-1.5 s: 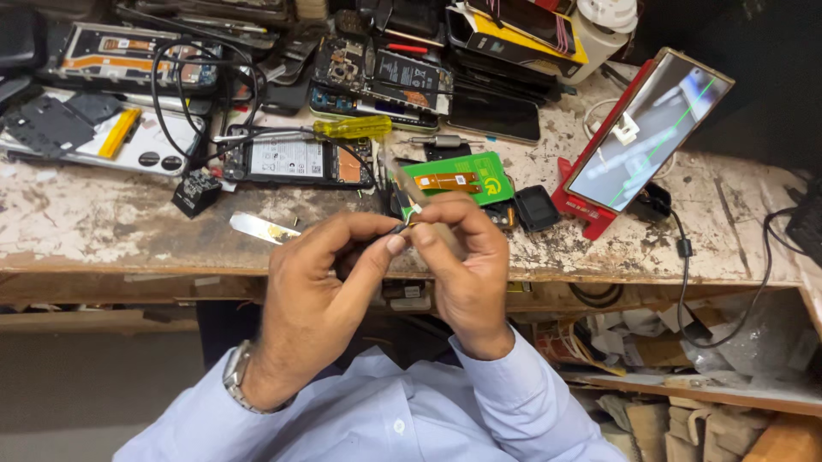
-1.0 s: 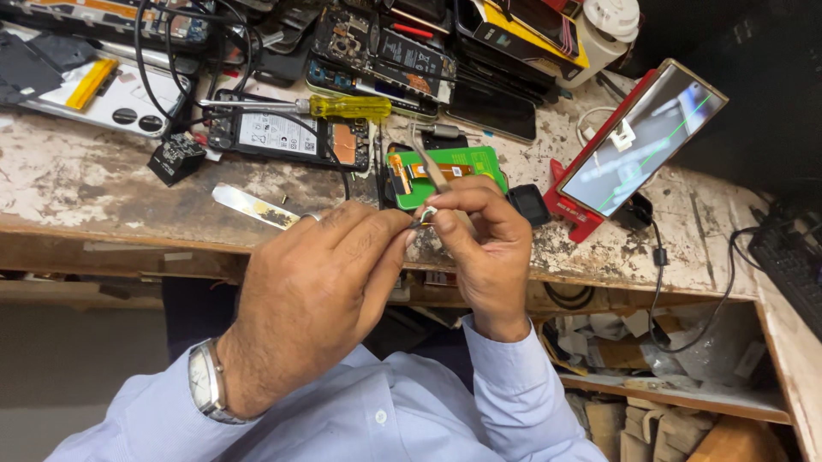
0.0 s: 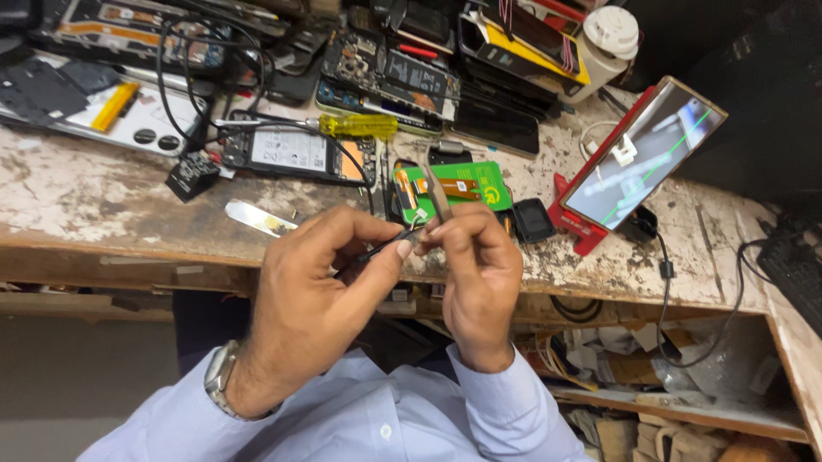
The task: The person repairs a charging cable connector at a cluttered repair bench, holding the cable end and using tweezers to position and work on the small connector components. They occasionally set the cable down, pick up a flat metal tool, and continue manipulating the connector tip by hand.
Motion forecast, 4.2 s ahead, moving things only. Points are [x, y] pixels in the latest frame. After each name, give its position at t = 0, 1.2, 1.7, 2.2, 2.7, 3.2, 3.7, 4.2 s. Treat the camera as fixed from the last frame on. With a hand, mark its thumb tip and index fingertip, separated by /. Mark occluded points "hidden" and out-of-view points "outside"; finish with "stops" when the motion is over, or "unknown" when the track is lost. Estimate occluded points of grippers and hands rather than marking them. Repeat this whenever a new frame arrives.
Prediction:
curved metal tweezers: [439, 199] [396, 187] [397, 197] [487, 214] [472, 209] [460, 211] [482, 200] [485, 206]
flat metal pry tool: [263, 221] [263, 221] [263, 221] [263, 221] [263, 221] [247, 222] [233, 237] [227, 221]
left hand: [394, 252]/[387, 240] [363, 234]/[371, 215] [356, 212]/[366, 213] [365, 203]/[377, 211] [362, 197]/[374, 209] [363, 203]/[372, 214] [367, 200]/[373, 215] [382, 199]/[386, 211]
right hand: [454, 231]/[440, 239] [395, 237]/[395, 232] [389, 227]/[391, 225] [494, 218]/[503, 214] [481, 216]/[483, 203] [467, 211]/[471, 199] [486, 205]/[488, 194] [493, 213]/[494, 201]

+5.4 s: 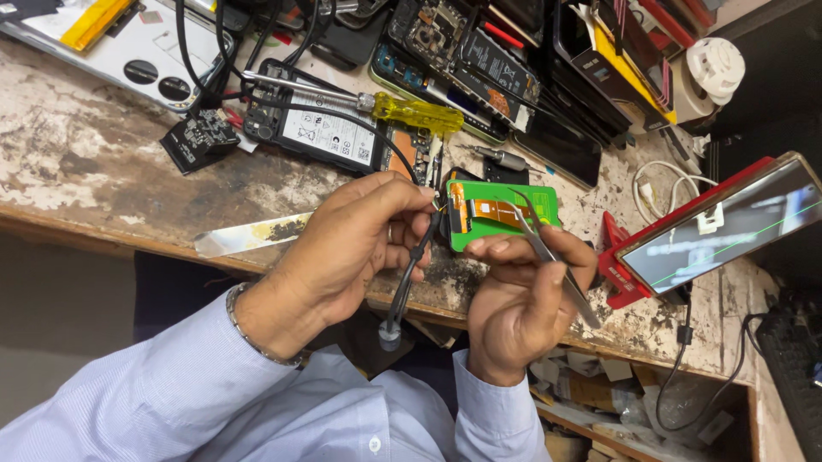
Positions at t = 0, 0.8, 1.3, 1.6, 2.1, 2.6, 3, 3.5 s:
black cable with small white connector: [424, 241] [421, 240] [433, 248] stops
curved metal tweezers: [552, 263] [520, 252] stops
right hand: [562, 270]/[550, 235] [507, 251]/[518, 231] [488, 254]/[511, 238] [483, 250]/[505, 237] stops

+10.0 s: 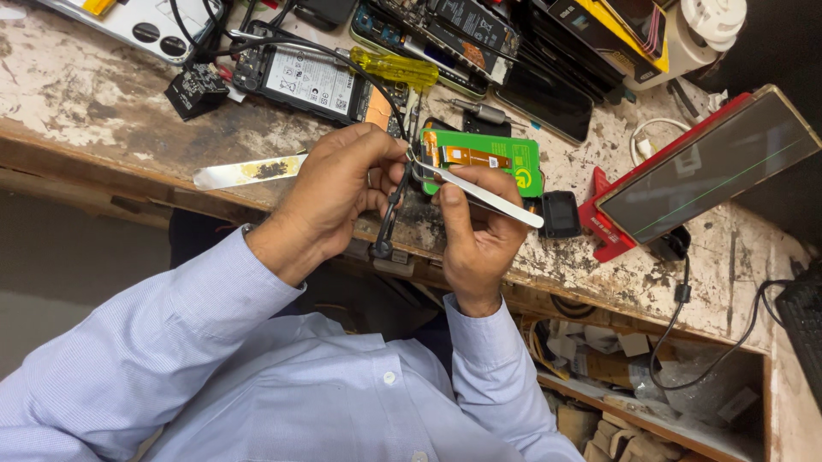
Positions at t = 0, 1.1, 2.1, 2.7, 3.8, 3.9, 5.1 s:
black cable with small white connector: [398, 193] [393, 193] [383, 181] [388, 170] [361, 186] [363, 186] [386, 179]
curved metal tweezers: [477, 193] [467, 205] [482, 195] [478, 192] [449, 194] [451, 196] hidden
left hand: [394, 141]/[397, 156] [390, 139]/[392, 152] [381, 129]/[385, 147] [379, 122]/[384, 141] [332, 130]/[348, 141] [336, 127]/[349, 138] [368, 127]/[375, 141]
right hand: [448, 188]/[459, 173] [432, 192]/[447, 179] [452, 189]/[466, 176] [451, 185]/[465, 173] [426, 187]/[429, 163] [437, 187]/[440, 163] [440, 127]/[421, 101]

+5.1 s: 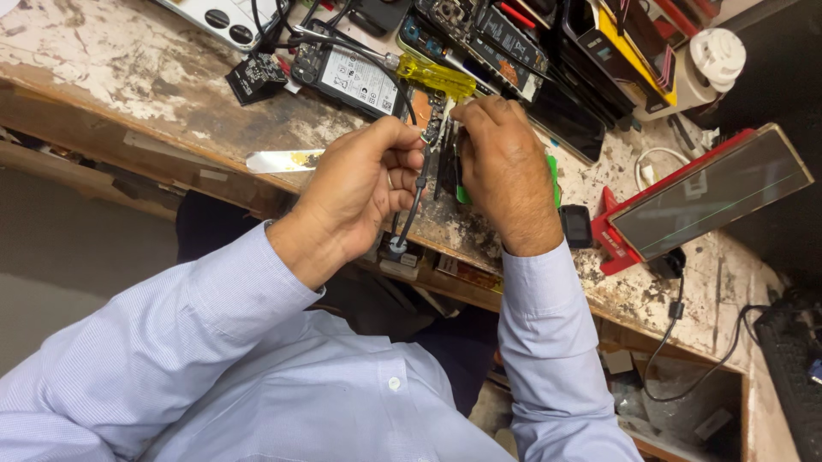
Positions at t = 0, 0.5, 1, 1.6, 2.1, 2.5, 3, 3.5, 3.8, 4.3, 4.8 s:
black cable with small white connector: [421, 180] [417, 182] [412, 184] [415, 197] [389, 228] [437, 177] [439, 173] [431, 203] [436, 204] [423, 186] [420, 172]
curved metal tweezers: hidden hidden [454, 136] [471, 125] stops
left hand: [410, 129]/[415, 143] [404, 136]/[411, 148] [398, 140]/[404, 152] [403, 149]/[411, 160] [433, 182]/[423, 170] [432, 181]/[415, 156] [431, 180]/[411, 156] [422, 156]/[425, 142] [430, 160]/[431, 149] [432, 149]/[433, 152] [415, 133]/[419, 138]
right hand: [471, 136]/[457, 110] [469, 148]/[455, 113] [472, 137]/[475, 121] [440, 170]/[444, 155] [445, 178]/[450, 174] [466, 174]/[462, 192] [448, 179]/[452, 179] [445, 178]/[452, 169] [451, 164]/[455, 154] [449, 162]/[446, 164] [443, 162]/[453, 153]

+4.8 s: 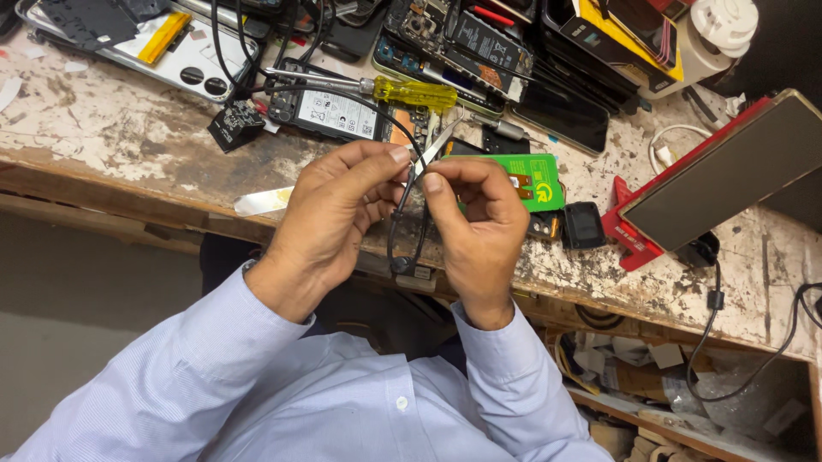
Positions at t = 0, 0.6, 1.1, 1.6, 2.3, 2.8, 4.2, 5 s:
black cable with small white connector: [407, 193] [408, 221] [395, 210] [415, 241] [412, 238] [380, 225] [413, 240] [412, 239]
left hand: [396, 154]/[402, 158] [399, 171]/[404, 164] [393, 178]/[398, 176] [391, 194]/[394, 189] [400, 214]/[379, 177] [408, 221]/[387, 185] [409, 220]/[389, 191] [412, 222]/[396, 197]
right hand: [429, 179]/[438, 169] [417, 188]/[427, 169] [428, 185]/[425, 158] [412, 196]/[412, 192] [420, 217]/[452, 206] [428, 213]/[454, 205] [430, 218]/[440, 212] [429, 217]/[438, 212]

